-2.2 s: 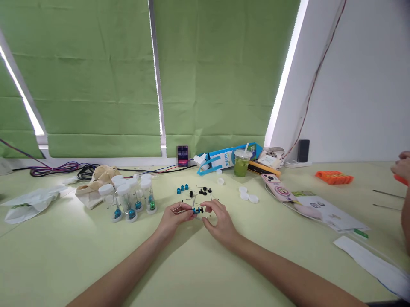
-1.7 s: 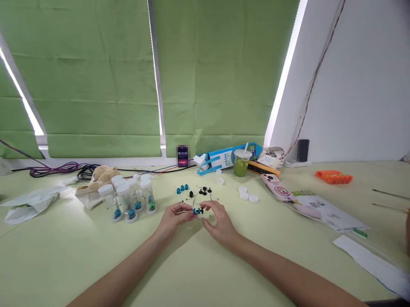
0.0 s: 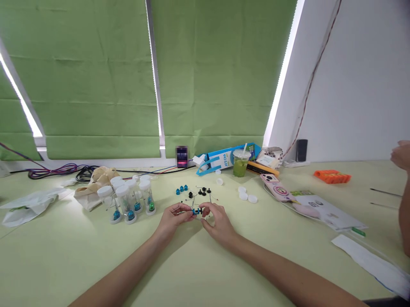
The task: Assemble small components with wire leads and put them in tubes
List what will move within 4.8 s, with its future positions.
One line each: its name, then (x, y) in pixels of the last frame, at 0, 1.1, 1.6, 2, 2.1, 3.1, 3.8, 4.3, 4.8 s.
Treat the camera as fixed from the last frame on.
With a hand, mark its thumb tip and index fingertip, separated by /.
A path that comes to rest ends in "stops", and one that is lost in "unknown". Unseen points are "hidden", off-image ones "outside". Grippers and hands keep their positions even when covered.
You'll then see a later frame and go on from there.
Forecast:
right hand: (206, 219)/(200, 208) (205, 220)/(202, 217) (205, 219)/(201, 218) (206, 218)/(203, 211) (206, 218)/(201, 209) (206, 218)/(201, 210) (205, 220)/(202, 217) (205, 219)/(201, 218) (206, 218)/(200, 211)

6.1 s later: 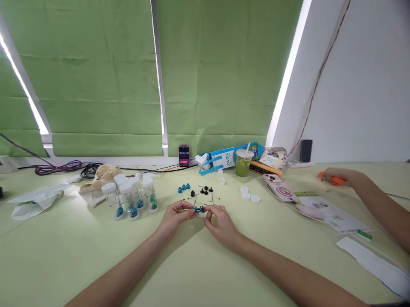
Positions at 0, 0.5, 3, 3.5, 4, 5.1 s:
blue and black component with wire lead: (199, 210) (199, 210) (202, 225) (203, 225) (206, 224) (216, 198)
clear plastic tube: hidden hidden hidden (99, 196) (4, 145) (195, 206)
left hand: (195, 210)/(194, 209) (195, 210)/(193, 209) (110, 200)/(109, 195) (104, 198)/(100, 193) (48, 176)/(73, 174) (188, 218)/(191, 206)
right hand: (207, 218)/(202, 214) (204, 215)/(202, 207) (202, 218)/(208, 219) (204, 215)/(201, 209) (206, 211)/(202, 210) (235, 185)/(226, 186)

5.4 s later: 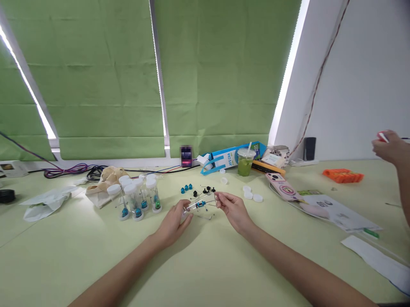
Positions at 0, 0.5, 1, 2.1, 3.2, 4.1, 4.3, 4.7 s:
blue and black component with wire lead: (201, 204) (200, 205) (200, 205) (184, 209) (180, 206) (184, 212) stops
clear plastic tube: (197, 206) (198, 206) (196, 208) (193, 207) (187, 202) (191, 210) stops
left hand: (191, 215)/(192, 205) (190, 214)/(191, 204) (188, 214)/(190, 205) (189, 212)/(189, 204) (184, 208)/(183, 200) (188, 215)/(189, 208) stops
right hand: (221, 194)/(215, 194) (218, 198)/(215, 196) (217, 201)/(213, 199) (214, 215)/(206, 199) (217, 216)/(211, 215) (217, 202)/(214, 204) (217, 201)/(215, 201) (223, 195)/(219, 194)

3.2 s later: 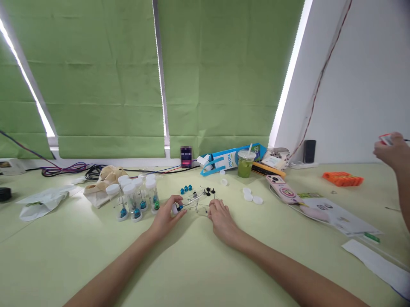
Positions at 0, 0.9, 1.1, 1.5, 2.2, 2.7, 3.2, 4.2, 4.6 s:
blue and black component with wire lead: (179, 207) (184, 214) (183, 214) (183, 215) (184, 213) (184, 214) (184, 217) stops
clear plastic tube: (187, 203) (191, 211) (190, 211) (190, 212) (191, 210) (191, 210) (194, 213) stops
white plastic cap: (249, 197) (249, 197) (249, 197) (249, 197) (233, 200) (222, 201) (218, 205) (217, 209) (217, 211)
left hand: (184, 209)/(183, 201) (188, 217)/(189, 209) (188, 218)/(189, 210) (188, 218)/(189, 210) (187, 216)/(187, 208) (188, 216)/(188, 208) (190, 218)/(192, 211) stops
right hand: (217, 218)/(210, 217) (217, 203)/(214, 206) (217, 202)/(215, 202) (223, 196)/(219, 195) (252, 199)/(247, 198) (220, 205)/(219, 199) (214, 212)/(212, 201) (214, 217)/(208, 205) (214, 219)/(208, 207)

